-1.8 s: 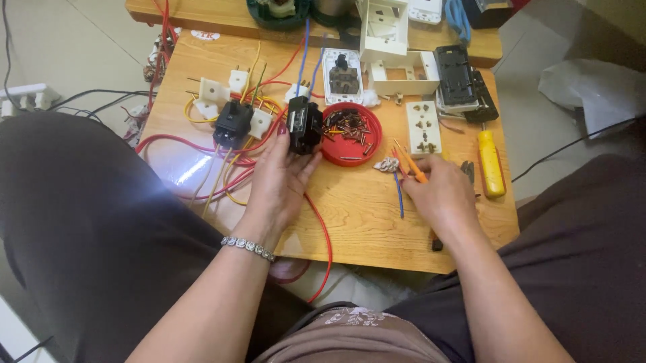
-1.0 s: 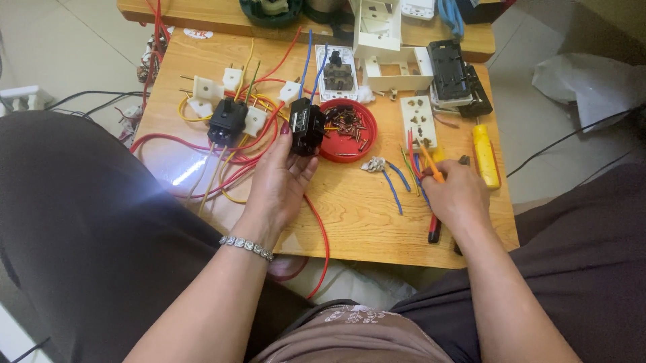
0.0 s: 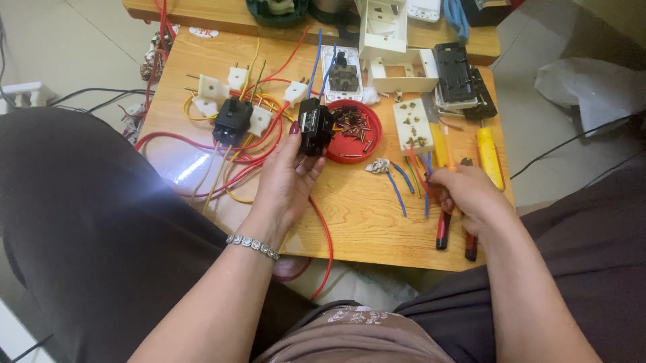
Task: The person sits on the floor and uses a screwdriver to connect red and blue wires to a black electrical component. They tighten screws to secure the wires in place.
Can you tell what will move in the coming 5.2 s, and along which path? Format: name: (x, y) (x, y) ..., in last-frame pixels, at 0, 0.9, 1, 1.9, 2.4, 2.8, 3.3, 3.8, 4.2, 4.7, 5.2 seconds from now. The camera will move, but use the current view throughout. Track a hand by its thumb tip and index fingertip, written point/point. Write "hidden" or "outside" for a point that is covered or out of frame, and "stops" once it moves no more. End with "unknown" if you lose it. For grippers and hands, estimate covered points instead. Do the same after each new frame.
black circuit breaker with two blue leads: (315, 127) (314, 126) (313, 125) (305, 122) (295, 113) (302, 114) (307, 116) (308, 116) (309, 120) (314, 116) (323, 115)
orange tester screwdriver: (449, 156) (441, 155) (440, 155) (423, 167) (362, 186) (353, 198) (354, 199) (353, 196) (358, 193) (353, 190) (351, 189)
long blue wire: (428, 182) (423, 166) (424, 163) (406, 172) (345, 197) (341, 210) (344, 214) (345, 214) (348, 215) (337, 208) (337, 203)
long blue wire: hidden (403, 128) (397, 131) (386, 146) stops
white multi-outlet socket block: (413, 126) (394, 120) stops
short red wire: (419, 173) (416, 171) (414, 170) (397, 176) (408, 184) (419, 193) stops
left hand: (295, 125)/(305, 130) (295, 126)/(304, 131) (295, 125)/(304, 130) (284, 125)/(296, 130) (278, 120)/(288, 122) (285, 120)/(302, 120) (288, 122)/(303, 120) (289, 123)/(304, 119) (291, 123)/(304, 120) (296, 122)/(306, 117) (307, 122)/(313, 109)
right hand: (430, 177)/(433, 179) (422, 174)/(424, 168) (419, 174)/(423, 165) (399, 182)/(406, 183) (351, 213)/(347, 209) (346, 224)/(346, 224) (345, 227)/(346, 227) (346, 224)/(348, 227) (345, 221)/(349, 224) (340, 220)/(342, 216) (342, 218)/(344, 215)

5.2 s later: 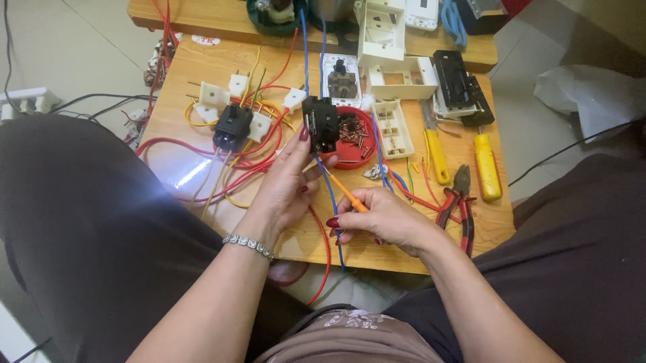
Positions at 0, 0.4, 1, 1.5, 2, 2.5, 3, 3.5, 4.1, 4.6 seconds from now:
black circuit breaker with two blue leads: (321, 124) (323, 126) (326, 135) (331, 141) (333, 145) (324, 133) (320, 126) (323, 129) (322, 128) (327, 136)
orange tester screwdriver: (349, 196) (348, 197) (371, 176) (365, 172) (363, 172) (370, 168) (354, 170) (354, 169) (347, 171) (374, 175)
long blue wire: (335, 210) (331, 213) (331, 217) (333, 222) (332, 226) (344, 215) (350, 215) (337, 224) (335, 217) (331, 218)
left hand: (305, 131)/(311, 118) (307, 134)/(315, 124) (311, 137)/(317, 127) (317, 142)/(322, 133) (322, 146)/(324, 135) (312, 139)/(316, 130) (304, 138)/(312, 129) (311, 139)/(312, 126) (307, 135)/(314, 128) (313, 138)/(318, 129)
right hand: (340, 225)/(342, 222) (334, 228)/(338, 224) (379, 197)/(370, 183) (386, 185)/(374, 173) (383, 186)/(373, 172) (376, 188)/(364, 170) (337, 189)/(339, 191) (338, 188)/(338, 194) (336, 189)/(337, 195) (388, 195)/(376, 166)

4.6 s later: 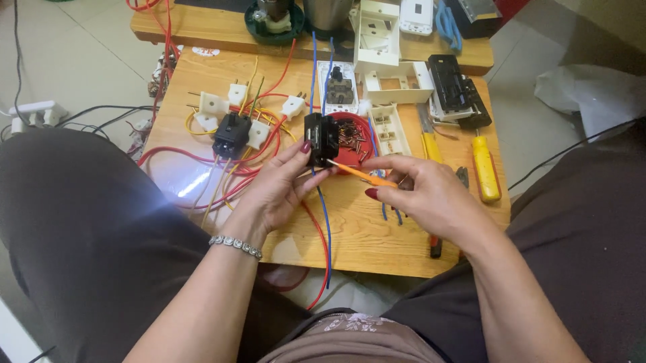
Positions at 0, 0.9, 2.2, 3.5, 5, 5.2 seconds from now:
left hand: (308, 142)/(313, 133) (322, 154)/(320, 142) stops
right hand: (382, 197)/(370, 168) (375, 189)/(372, 178) (372, 187)/(375, 179) (383, 180)/(378, 192) (377, 181)/(373, 200) (374, 195)/(368, 180)

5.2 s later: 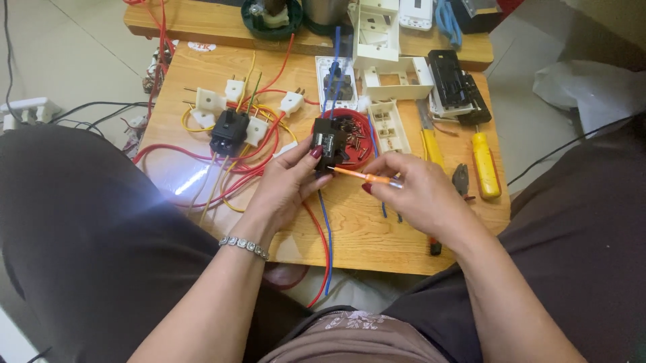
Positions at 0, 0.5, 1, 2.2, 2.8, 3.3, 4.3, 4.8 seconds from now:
black circuit breaker with two blue leads: (328, 144) (330, 146) (335, 149) (343, 159) (339, 160) (338, 166) (300, 133) (281, 121)
orange tester screwdriver: (368, 176) (362, 177) (365, 176) (369, 185) (365, 189) (364, 195) (340, 191) (390, 160)
long blue wire: (329, 228) (329, 231) (333, 232) (335, 240) (332, 242) (330, 243) (321, 236) (349, 197)
left hand: (320, 149)/(315, 134) (323, 151)/(321, 139) (326, 153)/(329, 147) (333, 163)/(339, 158) (330, 161)/(336, 160) (332, 169)/(338, 169) (289, 139)/(304, 145) (265, 129)/(287, 132)
right hand: (375, 192)/(369, 177) (380, 182)/(368, 178) (385, 184)/(370, 179) (387, 190)/(374, 188) (378, 195)/(365, 190) (376, 194)/(368, 201) (317, 228)/(315, 205) (352, 173)/(356, 165)

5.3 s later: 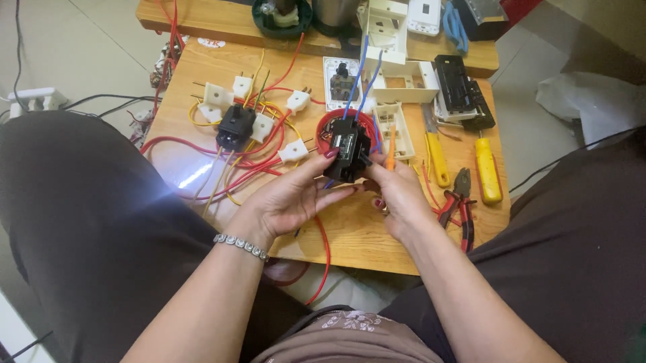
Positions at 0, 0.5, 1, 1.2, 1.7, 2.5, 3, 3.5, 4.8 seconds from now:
black circuit breaker with two blue leads: (348, 151) (309, 122) (319, 128) (320, 129) (326, 130) (323, 132) (321, 132) (324, 134) (286, 109)
orange tester screwdriver: (392, 151) (357, 160) (349, 161) (347, 161) (348, 166) (344, 168) (357, 170) (345, 170) (334, 164)
long blue wire: (331, 185) (347, 149) (347, 149) (347, 149) (347, 149) (347, 149) (347, 149) (347, 149) (322, 166)
left hand: (331, 148)/(346, 156) (296, 128)/(307, 131) (301, 133)/(313, 136) (303, 132)/(316, 134) (314, 134)/(318, 127) (309, 133)/(310, 123) (310, 134)/(310, 124) (311, 136)/(310, 125) (262, 118)/(283, 123)
right hand: (360, 164)/(366, 161) (378, 179)/(368, 156) (371, 171)/(359, 157) (368, 171)/(359, 158) (366, 172)/(356, 174) (363, 181)/(347, 170) (358, 186)/(352, 166) (364, 181)/(356, 197) (322, 183)/(319, 161)

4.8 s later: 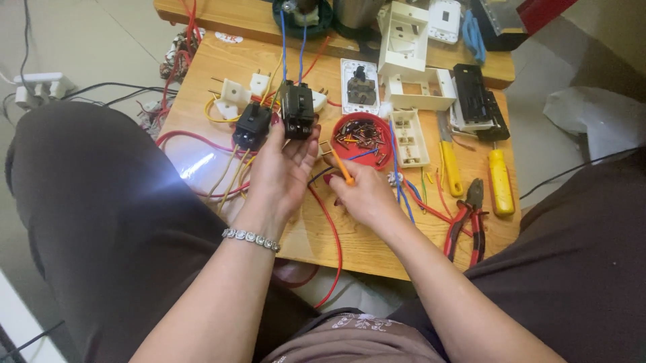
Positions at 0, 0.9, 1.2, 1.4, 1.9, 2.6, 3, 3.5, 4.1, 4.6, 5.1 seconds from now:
black circuit breaker with two blue leads: (297, 109) (299, 113) (304, 116) (306, 115) (308, 114) (320, 118) (297, 122) (304, 121) (292, 129) (293, 129) (309, 141)
orange tester screwdriver: (342, 166) (362, 169) (365, 169) (369, 166) (368, 167) (361, 166) (341, 174) (333, 179) (325, 182) (331, 181) (355, 174)
long blue wire: (331, 168) (348, 203) (351, 205) (356, 206) (359, 207) (358, 211) (333, 213) (315, 213) (304, 220) (295, 226) (298, 228)
left hand: (273, 117)/(293, 124) (284, 117)/(300, 120) (291, 118)/(303, 124) (295, 117)/(306, 125) (300, 119)/(308, 120) (307, 118)/(319, 128) (272, 108)/(303, 117) (280, 106)/(306, 119) (272, 120)/(304, 141) (264, 110)/(298, 137) (285, 124)/(309, 163)
right hand: (330, 186)/(327, 163) (339, 192)/(335, 185) (341, 191)/(338, 186) (345, 187)/(341, 187) (343, 190)/(343, 189) (334, 195)/(344, 194) (312, 200)/(324, 201) (311, 199)/(312, 201) (305, 205)/(308, 210) (319, 202)/(317, 198) (370, 188)/(356, 173)

